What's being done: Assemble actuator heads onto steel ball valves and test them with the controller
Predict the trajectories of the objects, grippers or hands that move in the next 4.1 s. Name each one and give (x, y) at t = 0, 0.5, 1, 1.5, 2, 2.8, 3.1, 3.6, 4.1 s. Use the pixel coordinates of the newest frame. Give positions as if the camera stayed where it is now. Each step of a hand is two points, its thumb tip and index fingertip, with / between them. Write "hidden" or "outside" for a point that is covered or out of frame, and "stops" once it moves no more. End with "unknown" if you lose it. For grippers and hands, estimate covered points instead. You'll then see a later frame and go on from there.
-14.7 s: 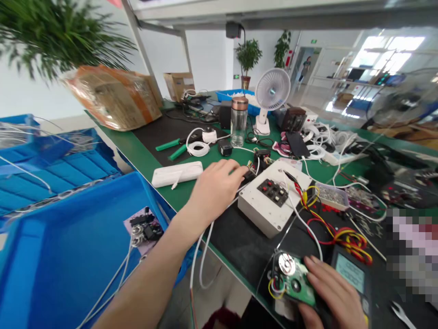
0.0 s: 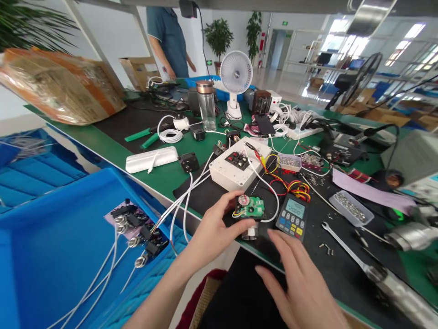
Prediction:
steel ball valve with actuator head and white cable: (249, 214) (245, 224) (251, 233) (257, 250) (234, 243) (223, 243) (235, 247) (258, 251) (267, 256)
left hand: (254, 220)/(246, 193) (237, 201)/(243, 212) (248, 210)/(246, 209) (251, 244)/(244, 204) (220, 221)/(238, 218) (227, 233)/(221, 220) (236, 235)/(236, 225) (243, 234)/(261, 231) (250, 239)/(266, 237)
right hand: (269, 262)/(271, 232) (245, 242)/(254, 223) (253, 253)/(263, 232) (283, 272)/(262, 253) (262, 299)/(256, 273) (339, 273)/(335, 264) (335, 256)/(337, 246) (340, 273)/(338, 268) (288, 284)/(284, 270)

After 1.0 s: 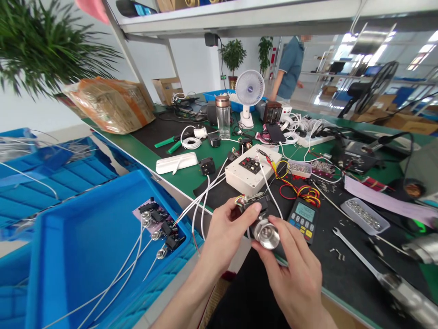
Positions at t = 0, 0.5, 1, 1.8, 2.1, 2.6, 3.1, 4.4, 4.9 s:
steel ball valve with actuator head and white cable: (261, 225) (267, 237) (246, 235) (236, 235) (247, 240) (267, 244) (276, 248) (265, 244) (275, 246)
left hand: (260, 204)/(257, 205) (262, 230)/(256, 200) (235, 214)/(250, 214) (240, 227)/(234, 216) (248, 229)/(247, 221) (254, 227)/(270, 227) (261, 231)/(274, 232) (254, 228)/(258, 223) (253, 232)/(267, 227)
right hand: (263, 243)/(272, 223) (290, 258)/(271, 238) (271, 276)/(266, 252) (345, 271)/(341, 262) (344, 258)/(346, 250) (347, 273)/(346, 271) (295, 272)/(291, 260) (341, 258)/(342, 256) (342, 268)/(348, 267)

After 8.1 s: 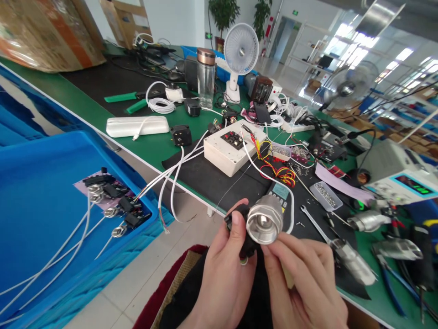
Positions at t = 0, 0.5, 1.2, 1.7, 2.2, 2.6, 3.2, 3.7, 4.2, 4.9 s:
steel ball valve with actuator head and white cable: (260, 224) (254, 229) (277, 231) (286, 224) (285, 223) (281, 229) (270, 228) (270, 221) (260, 220) (261, 201)
left hand: (237, 211)/(246, 202) (242, 216)/(243, 203) (254, 246)/(245, 202) (266, 209)/(270, 201) (259, 208)/(267, 199) (238, 212)/(257, 198) (231, 207)/(250, 195) (227, 205)/(240, 191) (253, 240)/(230, 192) (236, 223)/(227, 192)
right hand: (275, 245)/(269, 246) (278, 258)/(275, 256) (277, 242)/(288, 212) (292, 231)/(293, 202) (289, 232)/(297, 202) (277, 240)/(294, 208) unknown

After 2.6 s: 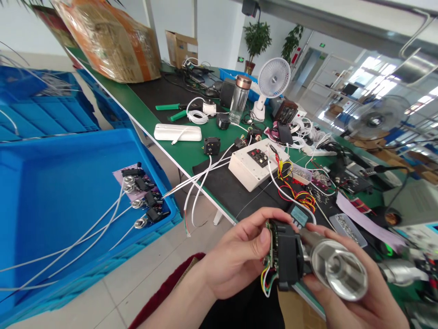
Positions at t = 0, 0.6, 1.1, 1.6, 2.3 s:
steel ball valve with actuator head and white cable: (313, 260) (304, 256) (299, 248) (289, 244) (294, 226)
left hand: (273, 233)/(288, 222) (265, 226)/(282, 218) (260, 223)/(268, 210) (284, 264)/(258, 209) (270, 244)/(259, 210)

